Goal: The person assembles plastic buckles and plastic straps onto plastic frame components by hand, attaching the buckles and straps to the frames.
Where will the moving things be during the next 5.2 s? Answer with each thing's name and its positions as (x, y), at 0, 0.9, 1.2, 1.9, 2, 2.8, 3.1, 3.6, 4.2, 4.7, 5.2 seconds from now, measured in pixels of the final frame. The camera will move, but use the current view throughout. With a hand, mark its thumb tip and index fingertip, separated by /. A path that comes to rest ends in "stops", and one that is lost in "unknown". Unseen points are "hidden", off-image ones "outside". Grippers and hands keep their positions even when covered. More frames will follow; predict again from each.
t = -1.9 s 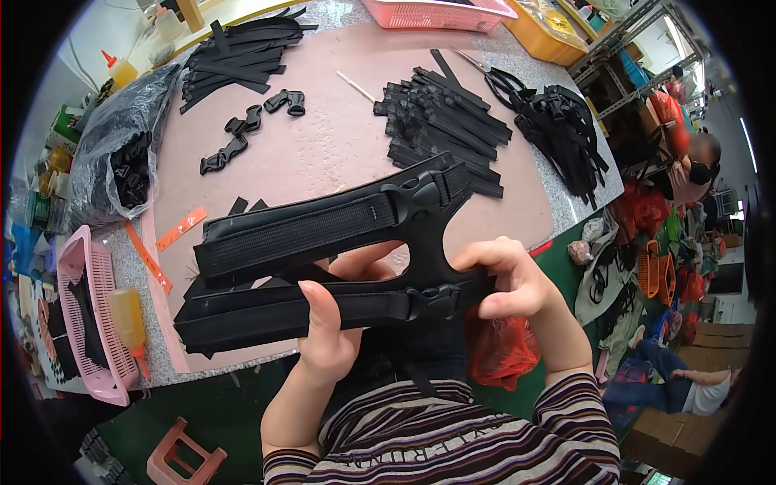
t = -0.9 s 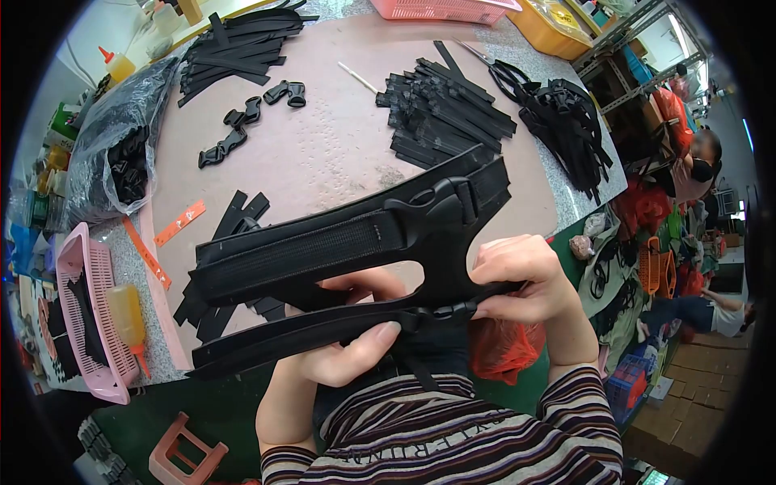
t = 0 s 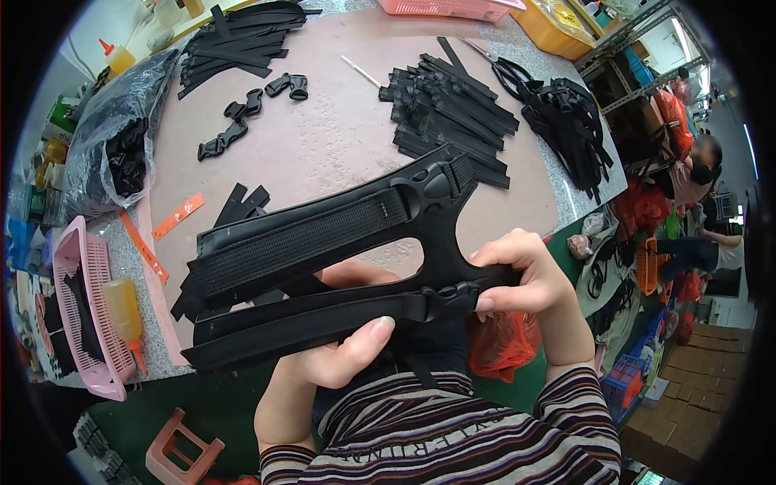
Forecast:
black padded H-shaped frame with buckles: (370, 257) (369, 265) (369, 263) (378, 253) (382, 250) (365, 247) (358, 247) (369, 239) (386, 251) (395, 250) (397, 245)
black buckle with attached strap: hidden hidden hidden hidden hidden hidden hidden (226, 241) (229, 240) (250, 229) (257, 231)
left hand: (380, 323)/(390, 286) (384, 336)/(387, 296) (375, 336)/(390, 309) (368, 311)/(377, 274) (367, 306)/(373, 256) (378, 302)/(373, 292) (368, 297)/(370, 297) (298, 288)/(282, 217) (291, 290)/(267, 227) (301, 278)/(280, 217) (304, 269)/(288, 214)
right hand: (475, 305)/(468, 290) (467, 314)/(464, 299) (479, 323)/(471, 307) (479, 317)/(472, 303) (478, 317)/(471, 303) (475, 301)/(470, 285) (476, 292)/(471, 277) (482, 289)/(470, 263) (482, 297)/(462, 235) (486, 285)/(467, 236) (488, 281)/(467, 234)

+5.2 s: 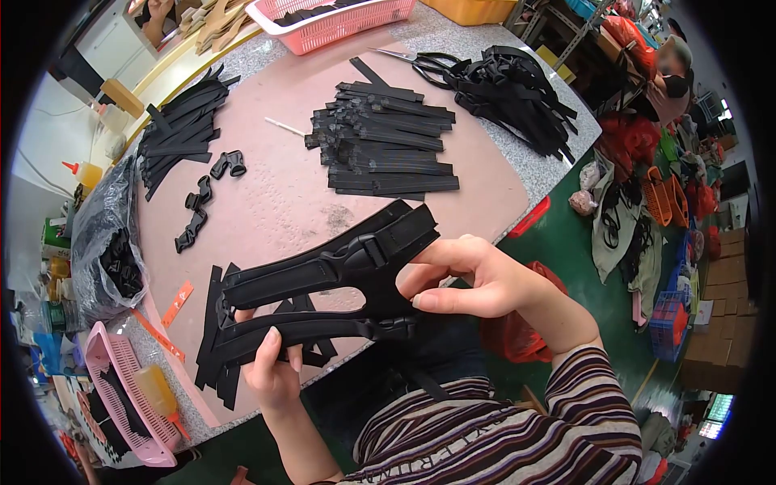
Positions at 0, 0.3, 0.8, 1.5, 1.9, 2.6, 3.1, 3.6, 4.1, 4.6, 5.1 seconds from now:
black padded H-shaped frame with buckles: (333, 295) (335, 292) (336, 292) (427, 70) (448, 33) (439, 44) (426, 52) (419, 61) (408, 71) (415, 67) outside
black buckle with attached strap: (224, 310) (226, 308) (227, 306) (234, 336) (255, 339) (288, 295) (286, 302) (285, 299) (285, 299) (285, 303) (285, 322)
left hand: (268, 332)/(248, 288) (269, 330)/(253, 285) (270, 329)/(252, 285) (290, 352)/(257, 297) (322, 356)/(295, 303) (358, 332)/(337, 283) (343, 334)/(325, 284) (354, 333)/(333, 285) (356, 333)/(336, 286) (348, 340)/(330, 290) (325, 344)/(331, 296)
right hand: (423, 307)/(392, 267) (423, 308)/(392, 268) (420, 310)/(400, 276) (496, 79)/(476, 94) (499, 48)/(482, 51) (494, 61)/(477, 62) (487, 66)/(470, 67) (479, 70)/(461, 77) (463, 71)/(449, 88) (462, 60)/(443, 73) outside

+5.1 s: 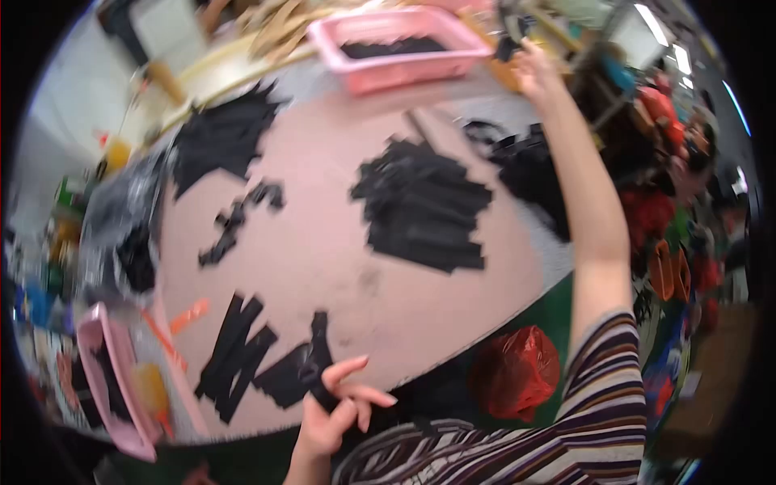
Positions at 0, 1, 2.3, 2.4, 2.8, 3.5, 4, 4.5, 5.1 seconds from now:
black buckle with attached strap: (310, 373) (318, 369) (325, 388) (325, 390) (323, 394) (329, 393) (329, 399) stops
black webbing strap: hidden (281, 358) (287, 428) (269, 432) (283, 432) (297, 429) (298, 434) (302, 420) (310, 400)
left hand: (347, 401)/(356, 356) (271, 381)/(267, 363) (289, 401)/(269, 403) (287, 402)/(269, 401) (303, 400)/(296, 392) (307, 405)/(295, 391) (323, 421)/(312, 397) (323, 429)/(309, 416) (314, 407)/(306, 404)
right hand: (518, 38)/(511, 44) (325, 379)/(313, 379) (329, 401)/(326, 394) (329, 402)/(326, 395) (331, 407)/(326, 395) (336, 406)/(333, 394) (337, 410)/(337, 401) (343, 413)/(345, 403) (342, 408)/(342, 396)

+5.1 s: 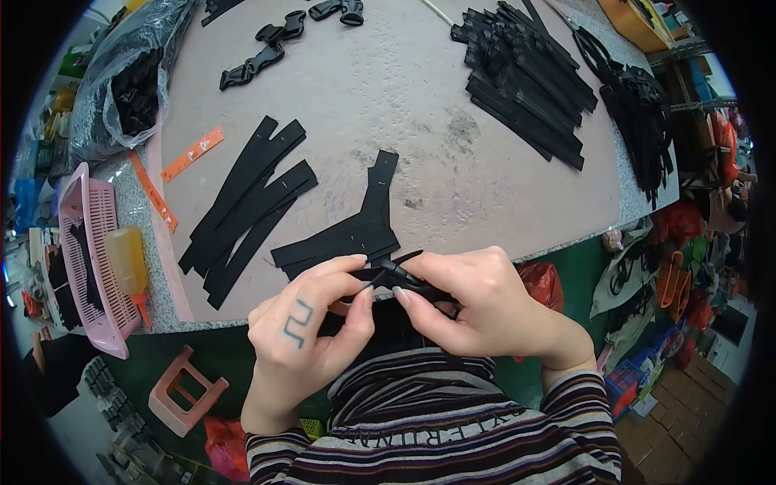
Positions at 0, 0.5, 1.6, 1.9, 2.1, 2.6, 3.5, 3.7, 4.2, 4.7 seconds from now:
black buckle with attached strap: (398, 278) (409, 281) (421, 344) (418, 332) (412, 334) (412, 312) (418, 339) (414, 345) (422, 344) (443, 335)
black webbing strap: (361, 279) (370, 298) (383, 311) (375, 294) (394, 317) (400, 288) (370, 344) (379, 349) (368, 358) (383, 341)
left hand: (364, 291)/(356, 285) (381, 312)/(350, 262) (360, 267)/(354, 278) (345, 258)/(335, 254) (397, 342)/(381, 280) (388, 325)/(386, 267) (375, 353)/(368, 336) (373, 356)/(375, 350) (393, 364)/(368, 357) (382, 343)/(371, 331)
right hand: (407, 297)/(409, 279) (414, 303)/(413, 282) (427, 356)/(411, 336) (426, 342)/(414, 325) (424, 344)/(413, 327) (425, 326)/(418, 315) (424, 355)/(413, 333) (423, 359)/(409, 341) (418, 372)/(412, 346) (426, 362)/(418, 339)

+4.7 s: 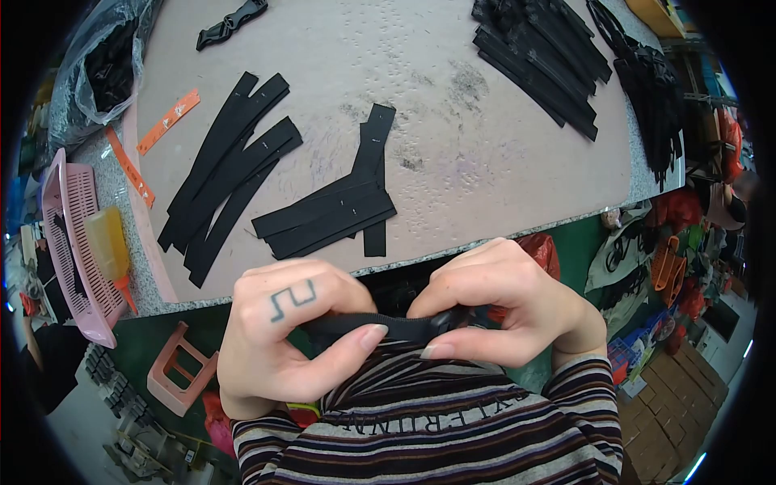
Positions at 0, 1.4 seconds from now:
left hand: (377, 328)/(364, 315) (360, 278)/(373, 259)
right hand: (428, 351)/(420, 324) outside

